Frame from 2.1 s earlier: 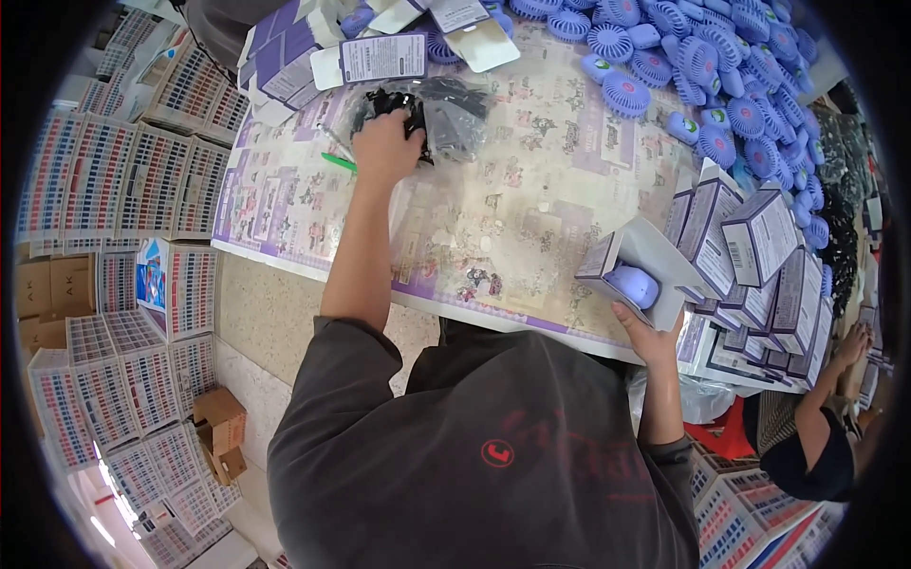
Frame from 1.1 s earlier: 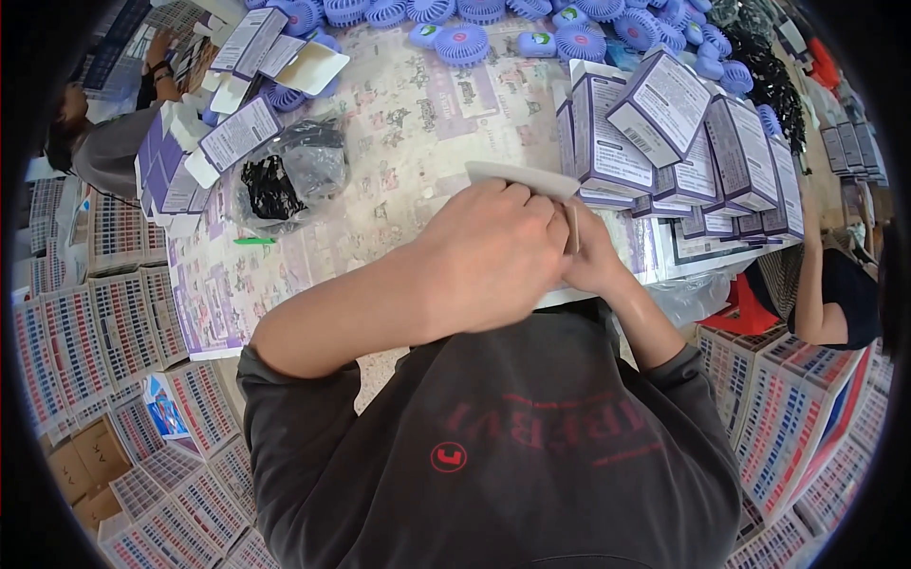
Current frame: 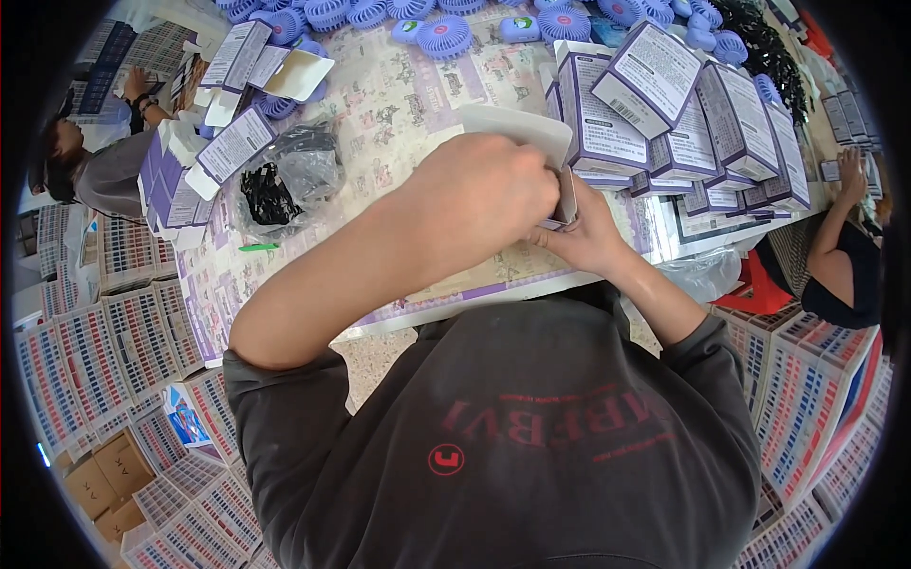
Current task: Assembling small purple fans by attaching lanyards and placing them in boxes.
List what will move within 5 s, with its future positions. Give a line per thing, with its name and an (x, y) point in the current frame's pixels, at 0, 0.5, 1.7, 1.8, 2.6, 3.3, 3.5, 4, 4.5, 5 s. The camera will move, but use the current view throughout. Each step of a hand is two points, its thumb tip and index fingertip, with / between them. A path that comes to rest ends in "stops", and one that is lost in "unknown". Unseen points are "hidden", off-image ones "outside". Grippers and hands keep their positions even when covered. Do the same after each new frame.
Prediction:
purple and white carton: (548, 171) (545, 191) (554, 187) (554, 172) (626, 106) stops
purple and white carton: (295, 74) (295, 74) (295, 74) (295, 74) (295, 65) (499, 227) (515, 195) (521, 187) (557, 174) (534, 180)
small purple fan: (436, 36) (436, 36) (436, 36) (436, 36) (436, 36) (436, 36) (446, 34) (423, 64) (505, 179) (546, 192)
left hand: (512, 207)/(510, 192) (511, 246)/(517, 225) (565, 186)/(549, 114) (569, 150)/(545, 89) (327, 72)/(330, 76) (486, 91)/(505, 78) (463, 27)/(431, 20) (406, 33)/(391, 6) (499, 221)/(470, 152) (279, 175)/(278, 173)
right hand: (518, 239)/(527, 181) (529, 238)/(525, 182) (580, 242)/(589, 179) (599, 235)/(605, 180) (568, 219)/(567, 203) (519, 261)/(534, 196) (525, 248)/(542, 183) (533, 239)/(551, 175) (533, 228)/(546, 174) (543, 224)/(550, 180)

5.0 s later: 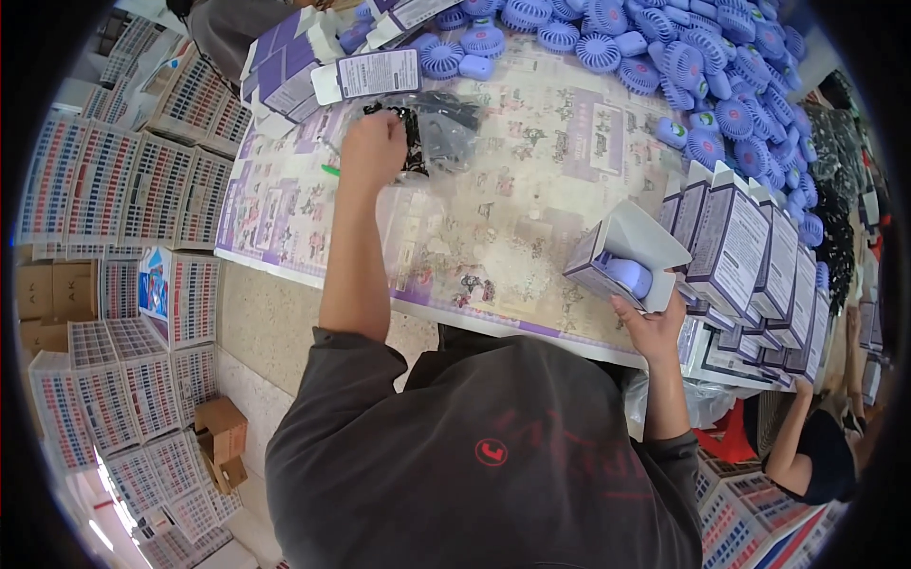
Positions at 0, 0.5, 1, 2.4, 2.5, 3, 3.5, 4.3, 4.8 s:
purple and white carton: (623, 260) (623, 259) (656, 259) (758, 247) stops
purple and white carton: (377, 74) (377, 74) (377, 74) (377, 74) (355, 78) (600, 221) (592, 263) (591, 278) (620, 268)
small purple fan: hidden hidden hidden (491, 35) (491, 35) (491, 35) (481, 39) (638, 203) (627, 272)
left hand: (414, 125)/(412, 123) (395, 128)/(390, 121) (630, 279)/(625, 260) (534, 44)/(509, 22) (409, 35)/(374, 33) (557, 237)/(559, 233) (479, 78)/(492, 59) (540, 178)/(617, 152) (590, 276)/(630, 260)
right hand: (612, 298)/(636, 267) (610, 297)/(639, 261) (603, 298)/(632, 265) (630, 316)/(631, 311) (624, 309)/(626, 305) (619, 286)/(653, 243) (582, 304)/(611, 259) (588, 298)/(618, 249) (589, 298)/(611, 257)

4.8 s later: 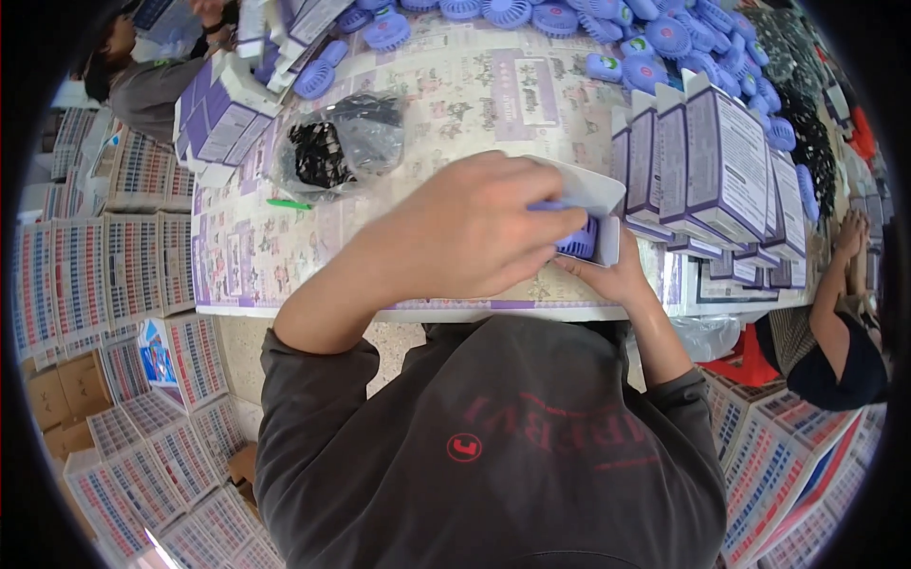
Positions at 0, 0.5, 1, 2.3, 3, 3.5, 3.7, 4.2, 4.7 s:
purple and white carton: (587, 220) (580, 218) (580, 215) (608, 204) (552, 153) (580, 148) stops
purple and white carton: hidden (362, 43) (362, 43) (362, 43) (362, 43) (360, 12) outside (409, 191) (514, 264)
left hand: (540, 243)/(578, 215) (366, 143)/(359, 132) (364, 162)/(360, 158) (565, 262)/(575, 241) (547, 139)/(530, 133) (380, 30)/(377, 36) (377, 14)/(378, 18) (440, 210)/(455, 193) (519, 32)/(501, 8)
right hand: (559, 261)/(572, 212) (564, 257)/(583, 215) (566, 256)/(585, 214) (562, 258)/(577, 208) (588, 250)/(586, 236) (561, 262)/(557, 255) (560, 247)/(559, 238) (536, 238)/(544, 210) (515, 277)/(533, 235)

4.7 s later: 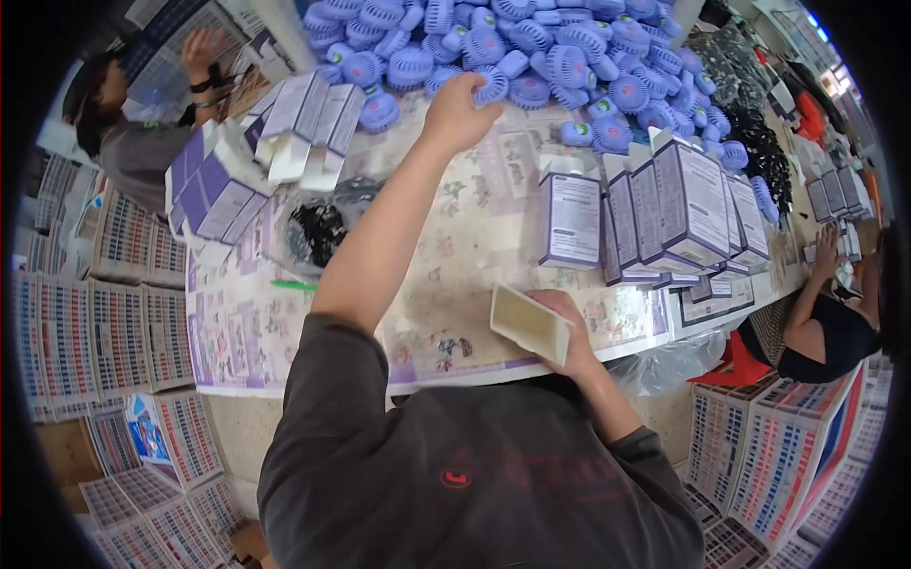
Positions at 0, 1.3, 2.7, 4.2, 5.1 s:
purple and white carton: (530, 324) (540, 283) (557, 276) (639, 233) (639, 233)
small purple fan: (495, 80) (546, 289) (542, 293) hidden hidden
left hand: (506, 110)/(488, 87) (376, 234)/(376, 213) (519, 297)/(531, 281) (573, 194)/(537, 163) (528, 228)/(532, 207)
right hand: (524, 336)/(536, 297) (521, 322)/(534, 287) (512, 328)/(536, 277) (600, 328)/(597, 321) (586, 304)/(591, 270)

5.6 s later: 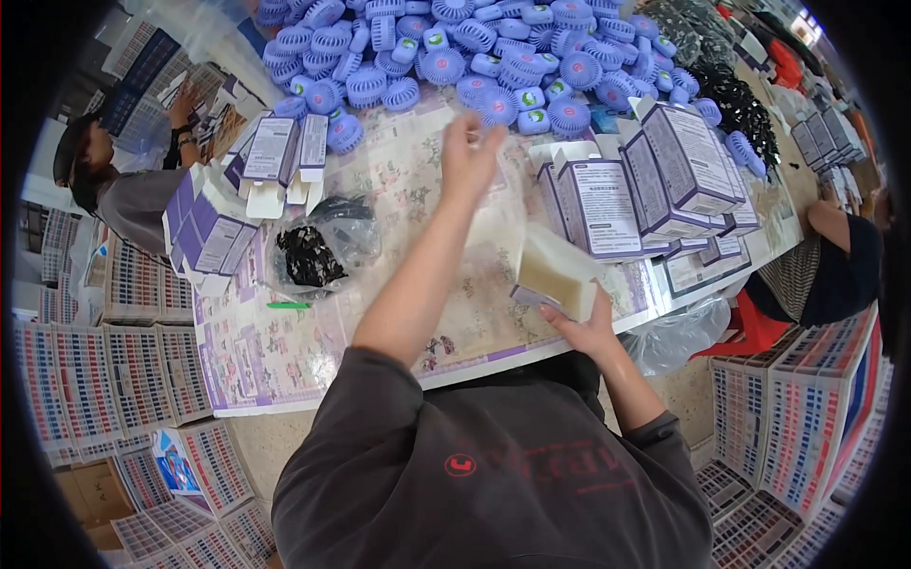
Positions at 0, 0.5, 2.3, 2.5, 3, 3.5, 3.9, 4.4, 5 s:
purple and white carton: (555, 277) (557, 276) (544, 266) (549, 266) (544, 262) (535, 204) (612, 188) stops
purple and white carton: (312, 147) (312, 147) (312, 147) (312, 147) (312, 147) (312, 147) (312, 147) (401, 114) (519, 254)
small purple fan: (488, 101) (500, 119) hidden (527, 279) hidden hidden hidden hidden hidden
coiled black cord: hidden hidden (548, 304) (542, 261) hidden hidden hidden hidden hidden
left hand: (495, 134)/(485, 128) (491, 173)/(484, 124) (527, 311)/(527, 296) (522, 271)/(521, 263) (536, 326)/(530, 301) (547, 189)/(527, 167) (347, 157)/(313, 167) (375, 185)/(374, 179) (476, 222)/(483, 220)
right hand: (537, 312)/(554, 265) (538, 312)/(556, 267) (521, 308)/(531, 264) (521, 306)/(535, 260) (527, 309)/(534, 262) (632, 279)/(631, 262) (605, 313)/(603, 308) (576, 284)/(576, 262) (552, 297)/(550, 255)

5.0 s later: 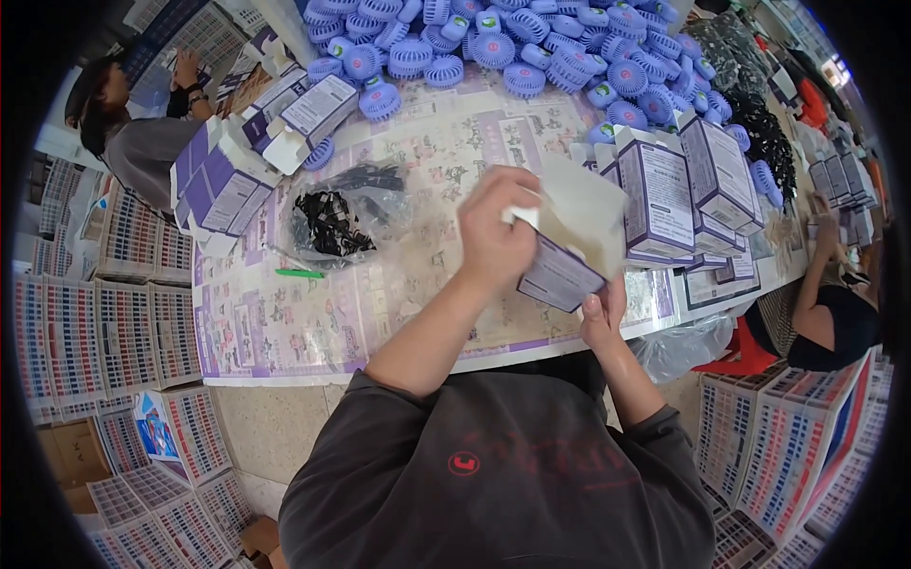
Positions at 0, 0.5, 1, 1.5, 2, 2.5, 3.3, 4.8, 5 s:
purple and white carton: (567, 249) (584, 268) (611, 277) (587, 245) (560, 255) (561, 258) (557, 257) (649, 219) (649, 219)
purple and white carton: (317, 110) (317, 110) (317, 110) (317, 110) (317, 110) (317, 110) (317, 110) (529, 167) (587, 238)
small purple fan: (379, 98) (382, 90) (574, 189) (562, 269) (538, 265) (538, 268) (543, 271) hidden hidden
coiled black cord: hidden hidden hidden hidden (363, 228) (445, 200) (566, 272) hidden hidden
left hand: (528, 210)/(537, 209) (422, 92)/(387, 74) (581, 168)/(535, 84) (570, 285)/(567, 256) (369, 233)/(366, 225) (436, 218)/(438, 200) (548, 318)/(546, 262) (500, 196)/(490, 186) (560, 267)/(554, 256)
right hand: (589, 296)/(589, 254) (564, 295)/(576, 266) (556, 295)/(570, 257) (552, 300)/(571, 253) (556, 290)/(571, 255) (551, 296)/(570, 253) (549, 304)/(566, 253) (597, 267)/(598, 250) (610, 268)/(626, 235)

